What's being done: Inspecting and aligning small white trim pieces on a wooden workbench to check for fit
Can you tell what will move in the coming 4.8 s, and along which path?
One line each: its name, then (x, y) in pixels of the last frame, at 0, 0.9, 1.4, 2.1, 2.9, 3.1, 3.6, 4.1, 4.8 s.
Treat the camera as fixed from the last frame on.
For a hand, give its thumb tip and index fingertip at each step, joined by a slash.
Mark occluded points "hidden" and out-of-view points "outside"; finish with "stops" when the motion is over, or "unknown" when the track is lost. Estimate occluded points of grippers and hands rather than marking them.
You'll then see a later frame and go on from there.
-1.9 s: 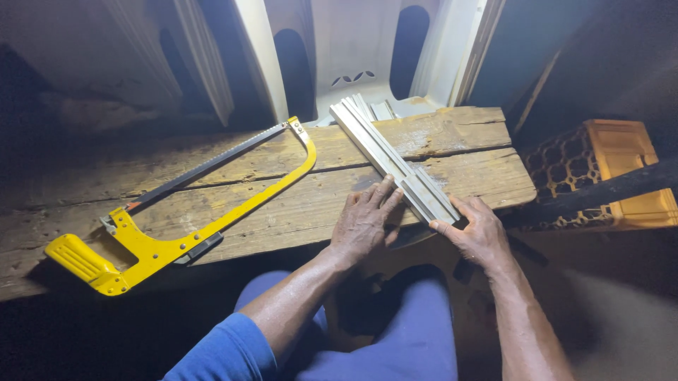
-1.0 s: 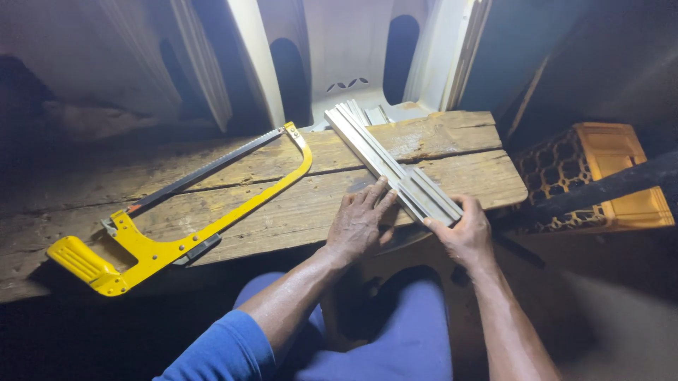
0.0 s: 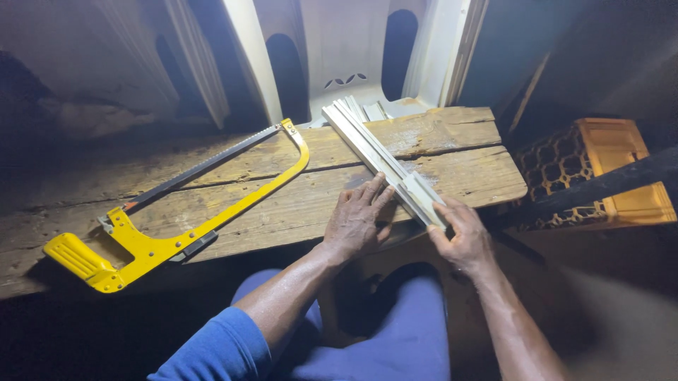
short white trim piece: (424, 201) (426, 198) (423, 193) (414, 187) (401, 172) (400, 171) (407, 177) (439, 213) (413, 186)
right hand: (428, 228)/(433, 203) (428, 213)/(430, 205) (424, 209)/(428, 202) (412, 202)/(425, 179) (402, 197)/(412, 167) (399, 194)/(409, 166) (409, 201)/(420, 175) (438, 233)/(454, 212) (417, 207)/(422, 196)

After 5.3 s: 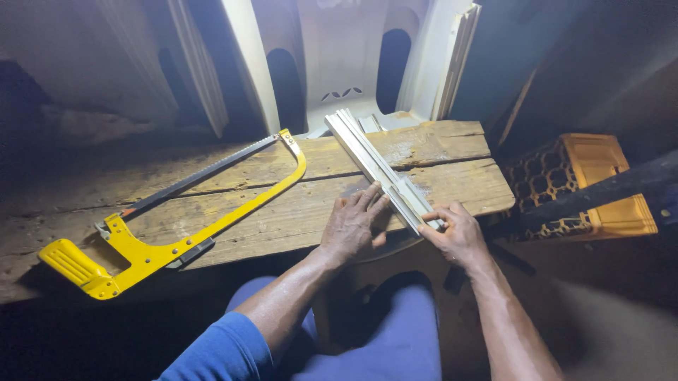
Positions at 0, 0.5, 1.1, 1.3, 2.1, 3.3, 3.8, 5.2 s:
long white trim profile: (374, 169) (374, 169) (377, 166) (376, 164) (368, 171) (359, 175) (360, 174) (365, 179)
short white trim piece: (415, 203) (418, 203) (439, 189) (443, 190) (418, 203) (413, 207) (416, 207) (444, 211)
left hand: (383, 239)/(388, 198) (385, 238)/(386, 195) (397, 226)/(388, 188) (392, 224)/(391, 184) (381, 186)/(389, 182) (379, 210)/(380, 175) stops
right hand: (420, 228)/(424, 217) (417, 225)/(420, 211) (453, 203)/(453, 200) (459, 204)/(458, 203) (423, 219)/(433, 215) (416, 226)/(428, 202) (416, 226)/(431, 204) (474, 211)/(453, 222)

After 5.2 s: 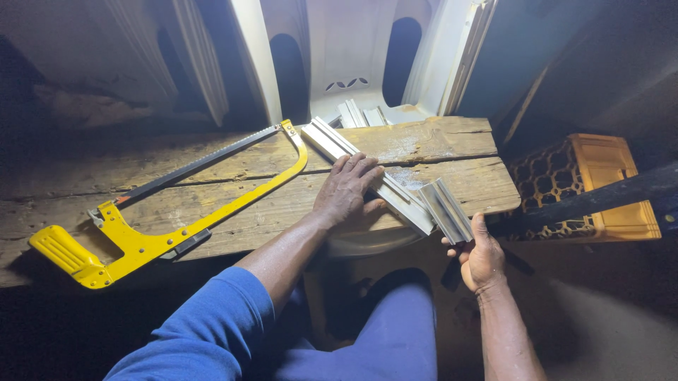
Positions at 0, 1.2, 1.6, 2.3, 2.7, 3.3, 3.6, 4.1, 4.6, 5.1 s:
long white trim profile: (368, 175) (370, 176) (370, 175) (369, 175) (369, 175) (365, 173) (363, 172) (363, 171) (364, 170) (357, 166)
short white trim piece: (447, 211) (461, 248) (460, 244) (455, 242) (450, 239) (434, 225) (429, 223) (422, 217) (406, 203) (389, 187)
left hand: (382, 205)/(381, 171) (384, 203)/(383, 168) (384, 203)/(383, 168) (385, 204)/(383, 169) (385, 204)/(383, 169) (383, 206)/(382, 171) (384, 206)/(381, 172) (385, 205)/(381, 172) (374, 198)/(379, 159) (336, 169)/(331, 127)
right hand: (479, 211)/(457, 222) (469, 267)/(468, 257) (465, 263)/(470, 253) (459, 263)/(464, 252) (456, 261)/(460, 232) (438, 246)/(445, 216) (433, 243)/(438, 213) (426, 237)/(433, 208) (412, 223)/(415, 197) (393, 205)/(398, 181)

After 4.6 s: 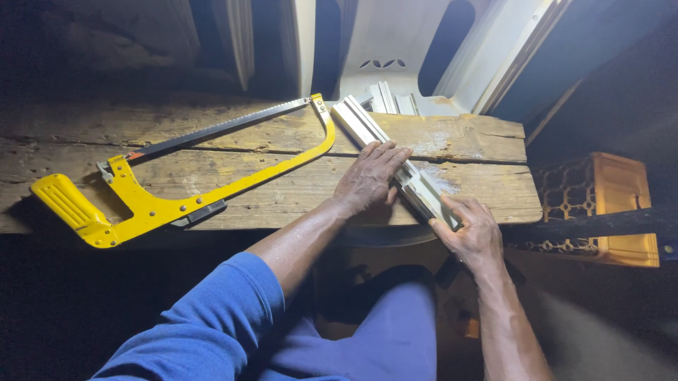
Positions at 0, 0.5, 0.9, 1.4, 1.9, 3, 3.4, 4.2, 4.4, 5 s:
short white trim piece: (430, 201) (414, 182) (399, 164) (406, 170) (407, 173) (426, 194) (423, 190) (433, 203) (434, 203) (436, 208)
left hand: (396, 191)/(411, 151) (364, 155)/(369, 110) (357, 153)/(360, 106) (356, 151)/(357, 106) (355, 152)/(357, 106) (359, 153)/(368, 118) (362, 154)/(372, 123) (365, 155)/(374, 126) (366, 155)/(374, 127) (371, 159)/(381, 140)
right hand: (432, 223)/(441, 196) (416, 202)/(425, 178) (401, 183)/(410, 160) (407, 190)/(417, 167) (411, 195)/(420, 170) (424, 216)/(437, 188) (424, 216)/(437, 185) (437, 220)/(447, 197) (436, 219)/(448, 195) (486, 225)/(485, 218)

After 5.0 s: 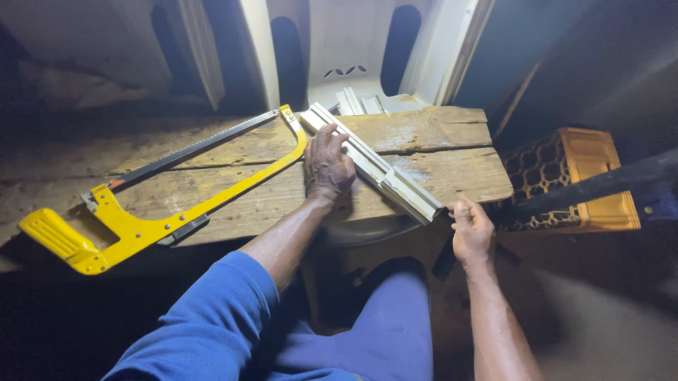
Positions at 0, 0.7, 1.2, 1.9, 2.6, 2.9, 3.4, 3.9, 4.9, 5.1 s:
left hand: (341, 158)/(347, 139) (354, 164)/(357, 155) (358, 170)/(360, 161) (362, 170)/(361, 163) (378, 186)/(372, 174) (384, 189)/(376, 175) (374, 188)/(379, 176) (375, 187)/(380, 177) (372, 195)/(380, 178) (373, 187)/(377, 176)
right hand: (458, 205)/(457, 199) (409, 213)/(433, 191) (409, 214)/(431, 190) (411, 222)/(433, 194) (409, 219)/(437, 194) (412, 221)/(441, 207) (417, 221)/(424, 219) (423, 221)/(420, 219) (426, 222)/(425, 222) (418, 222)/(427, 220)

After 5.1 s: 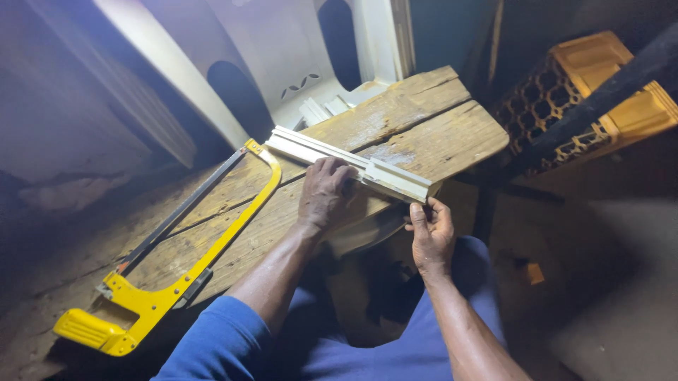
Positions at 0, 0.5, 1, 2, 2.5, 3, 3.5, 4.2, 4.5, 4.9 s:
right hand: (413, 206)/(424, 200) (409, 211)/(423, 196) (409, 212)/(423, 192) (416, 210)/(432, 201) (389, 196)/(404, 164) stops

